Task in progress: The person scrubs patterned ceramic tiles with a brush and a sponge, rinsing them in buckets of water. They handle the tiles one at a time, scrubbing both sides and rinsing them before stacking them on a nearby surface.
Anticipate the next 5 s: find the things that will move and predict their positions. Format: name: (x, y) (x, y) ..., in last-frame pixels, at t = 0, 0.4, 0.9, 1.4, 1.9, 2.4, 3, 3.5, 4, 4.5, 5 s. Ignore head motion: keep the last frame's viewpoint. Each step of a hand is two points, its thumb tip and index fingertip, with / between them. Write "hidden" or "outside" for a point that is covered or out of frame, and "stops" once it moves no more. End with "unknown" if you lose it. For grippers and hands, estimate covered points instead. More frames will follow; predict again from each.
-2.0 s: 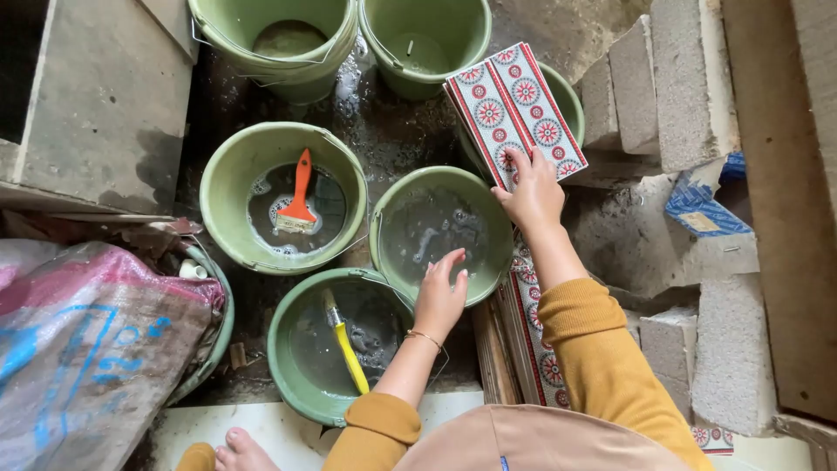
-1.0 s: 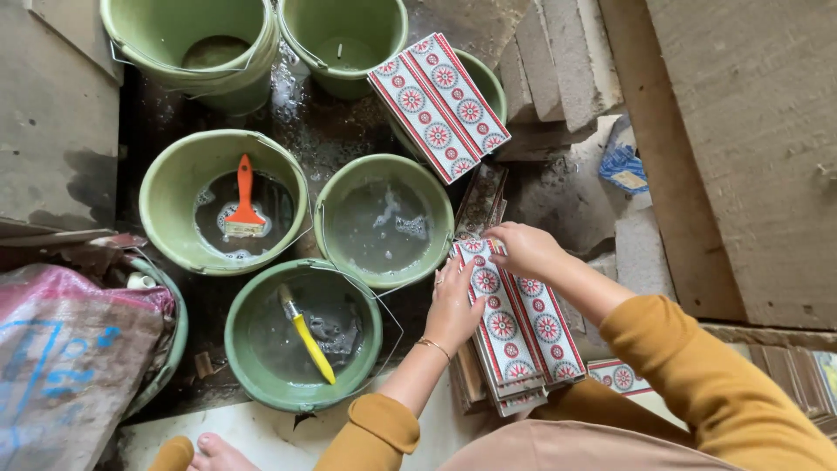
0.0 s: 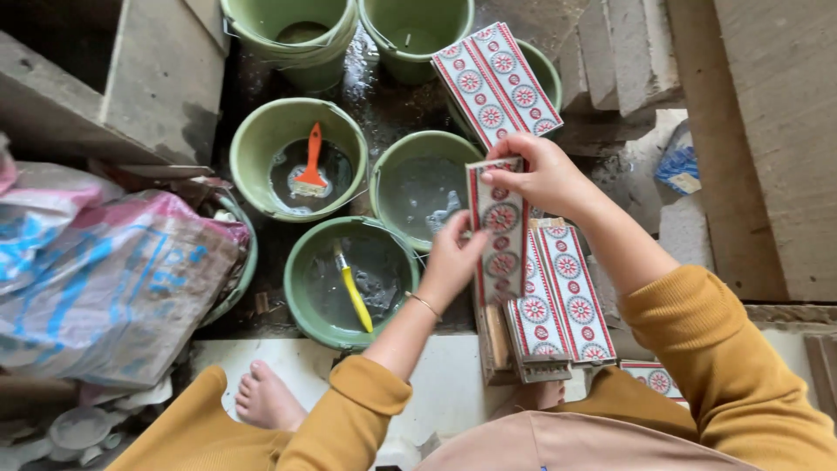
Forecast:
red and white patterned ceramic tile: (500, 233) (365, 168) (320, 120) (242, 96) (246, 112) (317, 157) (312, 152) (313, 153) (305, 154) (305, 151) (317, 156)
orange-handled paintbrush: (311, 166) (311, 166) (311, 166) (311, 166) (331, 178) (306, 154) (256, 161) (250, 163) (259, 140) (241, 188) (277, 138)
left hand: (490, 229)/(484, 206) (352, 198)/(314, 165) (240, 92)/(251, 97) (221, 88)/(226, 82) (192, 117)/(211, 121) (286, 193)/(290, 190) (252, 185)/(285, 187) (250, 184)/(286, 184) (219, 186)/(280, 173) (230, 180)/(281, 182) (284, 186)/(289, 186)
right hand: (487, 183)/(488, 163) (390, 138)/(400, 126) (401, 133)/(393, 134) (329, 174)/(321, 147) (355, 174)/(356, 179) (356, 172)/(335, 153) (273, 164)/(272, 155) (256, 178)/(260, 169) (273, 154)/(271, 146) (253, 205)/(246, 192) (297, 149)/(289, 144)

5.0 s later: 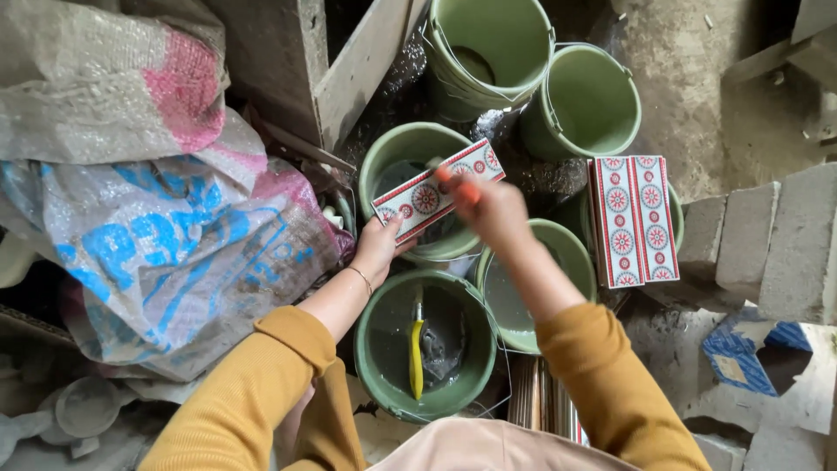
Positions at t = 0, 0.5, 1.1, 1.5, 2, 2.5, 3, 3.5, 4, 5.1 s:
red and white patterned ceramic tile: (438, 191) (437, 191) (444, 187) (441, 185) (440, 190) (434, 190) (425, 170) (439, 190) (438, 193) (453, 206)
orange-handled paintbrush: (455, 183) (494, 168) (441, 216) (437, 210) (477, 178) (519, 172) (428, 229) (431, 206) (434, 215) (489, 210)
left hand: (401, 210)/(400, 208) (401, 211)/(399, 209) (415, 214)/(413, 206) (409, 214)/(406, 206) (403, 219)/(398, 211) (397, 216)/(392, 209) (387, 204)/(383, 197) (400, 218)/(397, 209) (398, 221)/(393, 213) (402, 218)/(426, 214)
right hand: (456, 196)/(451, 187) (487, 181)/(488, 170) (440, 231)/(437, 219) (436, 225)/(440, 227) (465, 184)/(464, 174) (513, 177)/(516, 167) (431, 240)/(426, 228) (431, 222)/(423, 208) (436, 232)/(432, 224) (483, 224)/(486, 215)

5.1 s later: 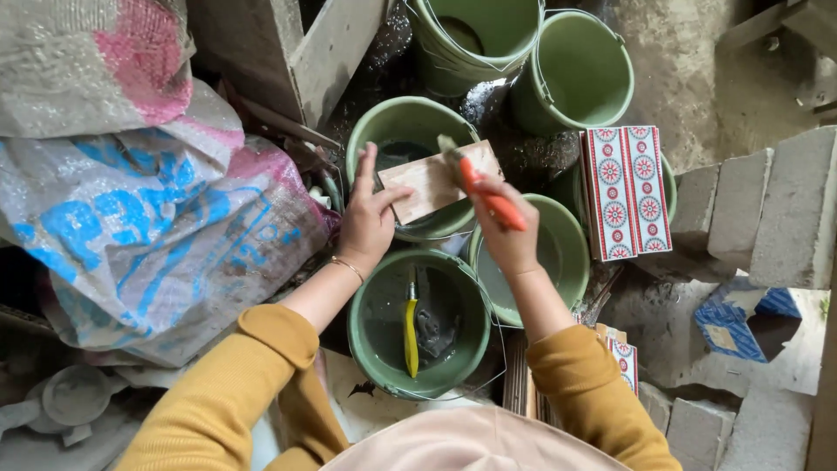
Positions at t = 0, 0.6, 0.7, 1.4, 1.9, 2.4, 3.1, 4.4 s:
red and white patterned ceramic tile: (439, 181) (433, 186) (431, 187) (432, 187) (433, 183) (434, 185) (391, 145) (407, 171)
orange-handled paintbrush: (476, 183) (462, 186) (510, 162) (469, 192) (404, 221) (406, 215) (413, 197) (377, 234)
left hand: (389, 195)/(412, 190) (384, 209)/(377, 187) (383, 212)/(375, 191) (379, 209)/(369, 194) (369, 197)/(371, 192) (365, 197)/(374, 194) (347, 179)/(337, 161) (339, 193)/(367, 203)
right hand: (470, 198)/(472, 188) (461, 197)/(460, 196) (507, 167)/(505, 162) (465, 205)/(465, 195) (402, 238)/(397, 229) (402, 224)/(401, 212) (410, 206)/(410, 196) (376, 249)/(373, 237)

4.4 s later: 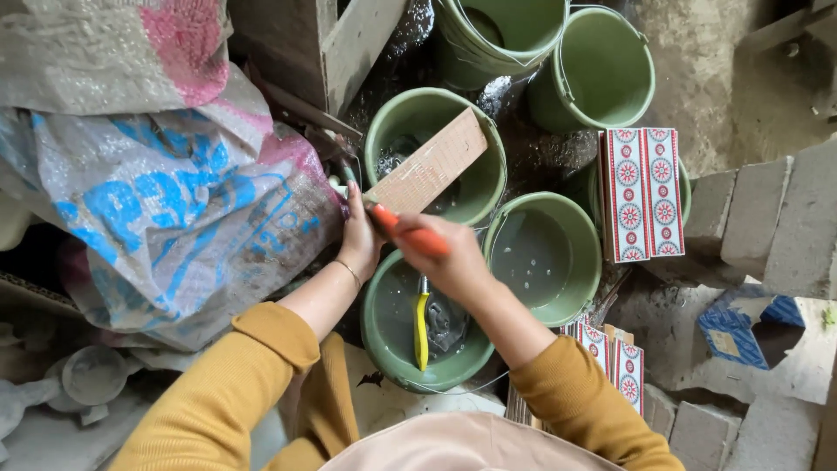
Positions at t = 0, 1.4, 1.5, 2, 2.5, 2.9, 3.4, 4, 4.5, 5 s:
red and white patterned ceramic tile: (425, 166) (417, 185) (413, 181) (413, 162) (443, 137) (437, 145) (452, 157) (448, 146) (451, 146) (448, 153)
orange-handled paintbrush: (399, 229) (465, 178) (444, 189) (450, 174) (516, 163) (515, 162) (490, 178) (432, 200) (479, 148) (496, 150)
left hand: (357, 185)/(383, 197) (405, 209)/(388, 195) (404, 208)/(396, 192) (405, 176)/(393, 156) (404, 148)/(399, 133) (378, 173)/(381, 165) (411, 212)/(386, 195) (413, 211)/(410, 179) (433, 174)/(430, 125) (441, 146)/(450, 135)
right hand: (396, 244)/(394, 232) (471, 179)/(467, 168) (450, 199)/(444, 187) (449, 187)/(444, 176) (532, 165)/(526, 156) (529, 170)/(528, 160) (493, 187)/(494, 179) (434, 216)/(434, 203) (470, 168)/(473, 152) (497, 159)/(497, 154)

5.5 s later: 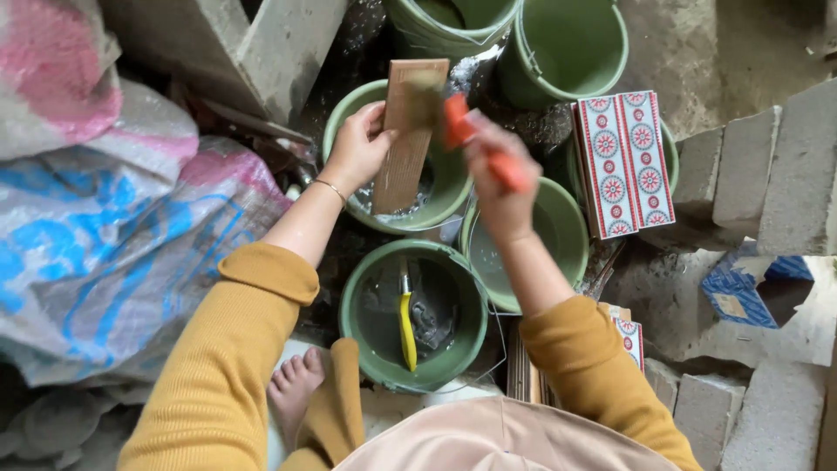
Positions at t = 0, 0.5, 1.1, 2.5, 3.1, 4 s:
red and white patterned ceramic tile: (407, 136) (398, 135) (383, 153) (378, 137) (372, 138) (398, 166)
orange-handled paintbrush: (466, 130) (475, 126) (442, 140) (441, 173) (408, 190) (433, 162)
left hand: (399, 129)/(402, 101) (384, 132)/(381, 102) (373, 140)/(376, 127) (355, 102)/(365, 104) (357, 111)/(367, 109) (397, 174)/(401, 162)
right hand: (470, 144)/(468, 146) (476, 132)/(476, 132) (464, 145)/(465, 137) (453, 171)/(454, 167) (411, 203)/(410, 192) (442, 169)/(442, 161)

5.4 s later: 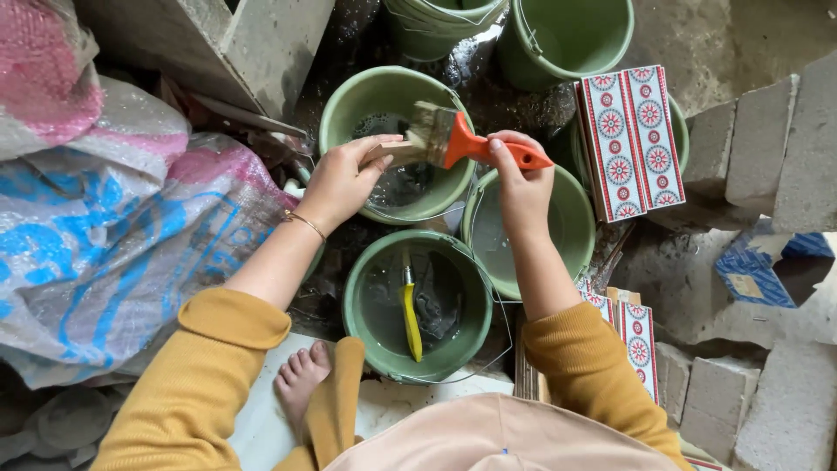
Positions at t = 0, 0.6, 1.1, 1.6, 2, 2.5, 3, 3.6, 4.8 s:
red and white patterned ceramic tile: (396, 153) (394, 152) (391, 137) (402, 142) (411, 139) (399, 143) (403, 142) (398, 159) (386, 175)
orange-handled paintbrush: (469, 144) (489, 137) (506, 148) (490, 176) (468, 181) (417, 213) (435, 198) (428, 176) (452, 174)
left hand: (390, 159)/(396, 146) (374, 157)/(383, 144) (340, 138)/(339, 121) (336, 165)/(340, 165) (350, 156)/(346, 165) (352, 147)/(342, 144) (358, 148)/(349, 135) (384, 171)/(387, 165) (370, 173)/(371, 127)
right hand: (492, 142)/(495, 139) (504, 141)/(506, 135) (515, 163)/(513, 158) (491, 201)/(489, 198) (474, 207)/(473, 207) (426, 238)/(427, 233) (449, 215)/(446, 214) (428, 184)/(429, 176) (468, 177)/(470, 171)

